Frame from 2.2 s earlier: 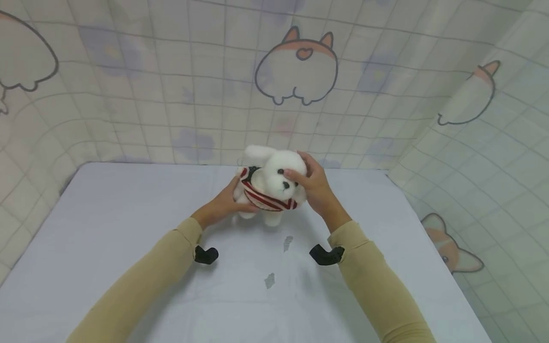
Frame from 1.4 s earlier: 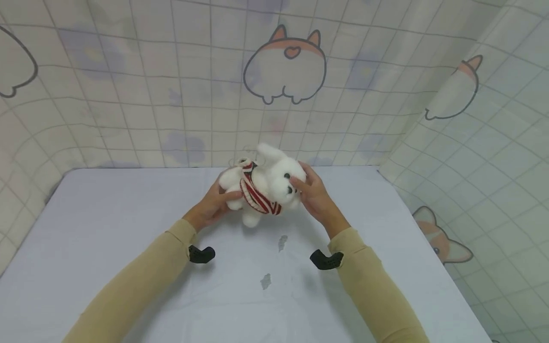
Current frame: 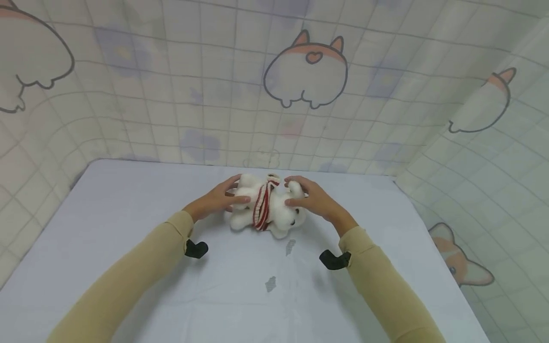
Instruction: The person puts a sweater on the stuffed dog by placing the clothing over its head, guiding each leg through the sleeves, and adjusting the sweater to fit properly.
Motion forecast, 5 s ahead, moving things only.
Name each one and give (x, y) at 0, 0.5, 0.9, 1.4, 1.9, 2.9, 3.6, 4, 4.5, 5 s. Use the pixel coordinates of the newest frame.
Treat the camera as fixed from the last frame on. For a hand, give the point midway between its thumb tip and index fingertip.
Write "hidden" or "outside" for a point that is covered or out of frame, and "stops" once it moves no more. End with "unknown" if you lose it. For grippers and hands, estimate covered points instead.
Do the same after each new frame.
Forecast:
white stuffed dog: (267, 205) (266, 205) (265, 207) (263, 208) (261, 211) (262, 213) (261, 210) stops
red and white striped sweater: (263, 204) (264, 204) (264, 205) (260, 207) (257, 210) (255, 210) (252, 207) (249, 208) stops
left hand: (247, 186) (247, 186) (249, 194) (247, 193) (247, 193) (261, 186) (240, 187) (236, 192) (235, 188) (233, 204)
right hand: (283, 190) (278, 177) (277, 179) (269, 188) (263, 192) (263, 195) (273, 189) (270, 186) (265, 191) (261, 185)

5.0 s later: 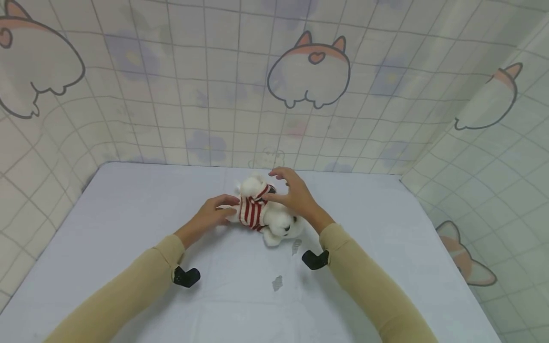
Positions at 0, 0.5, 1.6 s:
red and white striped sweater: (253, 210) (256, 210) (280, 210)
left hand: (239, 204) (244, 202) (270, 183)
right hand: (266, 185) (254, 184) (294, 223)

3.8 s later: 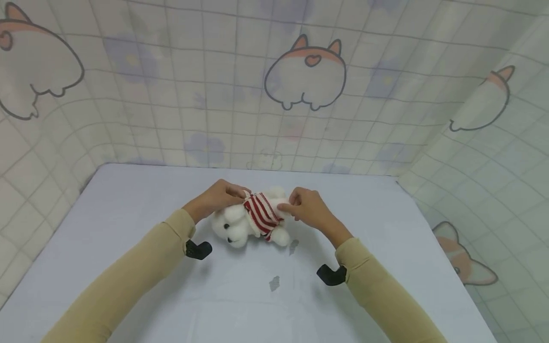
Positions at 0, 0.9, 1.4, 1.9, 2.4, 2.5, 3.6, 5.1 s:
red and white striped sweater: (262, 213) (264, 215) (265, 215) (264, 215) (265, 214) (264, 213) (267, 216) (271, 219)
left hand: (247, 198) (257, 202) (259, 205) (262, 206) (258, 204) (257, 204) (262, 208) (256, 197)
right hand: (283, 206) (281, 211) (275, 210) (259, 199) (274, 192) (280, 196) (273, 204) (283, 211)

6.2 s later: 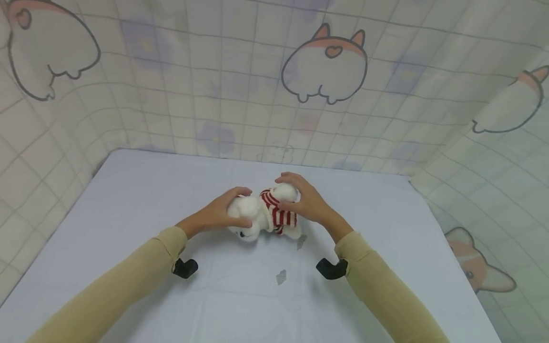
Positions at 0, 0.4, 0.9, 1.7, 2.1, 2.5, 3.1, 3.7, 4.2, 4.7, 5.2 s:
white stuffed dog: (266, 212) (264, 213) (266, 205) (290, 213) stops
left hand: (253, 206) (250, 211) (244, 193) (284, 188) (290, 201) (284, 203) (288, 204) (282, 202) (278, 199) (275, 207) (274, 206)
right hand: (275, 192) (275, 191) (284, 189) (298, 204) (298, 205) (299, 200) (297, 204) (293, 208) (289, 208) (295, 206) (294, 204)

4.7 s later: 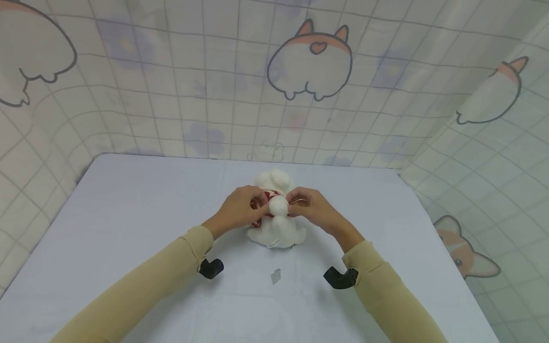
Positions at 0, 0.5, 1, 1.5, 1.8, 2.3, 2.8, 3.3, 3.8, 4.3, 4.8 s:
red and white striped sweater: (270, 204) (271, 206) (273, 210) (275, 213) (273, 211) (273, 193) (281, 194) (289, 208) (290, 211) (293, 210) (295, 210)
left hand: (266, 206) (264, 206) (268, 207) (267, 209) (269, 208) (262, 189) (268, 188) (283, 188) (285, 188) (290, 189) (290, 189)
right hand: (285, 204) (284, 203) (283, 206) (278, 203) (275, 201) (289, 194) (302, 203) (290, 195) (287, 201) (293, 196) (291, 194)

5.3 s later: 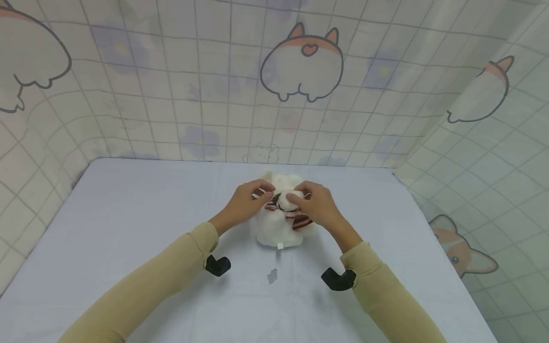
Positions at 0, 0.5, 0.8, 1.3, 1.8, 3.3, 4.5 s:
white stuffed dog: (280, 210) (274, 187) (272, 184) (268, 186) (275, 186) (274, 177) (273, 172)
red and white striped sweater: (289, 208) (276, 184) (275, 178) (274, 188) (275, 193) (272, 183) (271, 176)
left hand: (273, 192) (259, 184) (260, 181) (260, 177) (265, 181) (264, 172) (265, 189)
right hand: (289, 193) (294, 181) (299, 179) (287, 182) (290, 181) (274, 196) (275, 189)

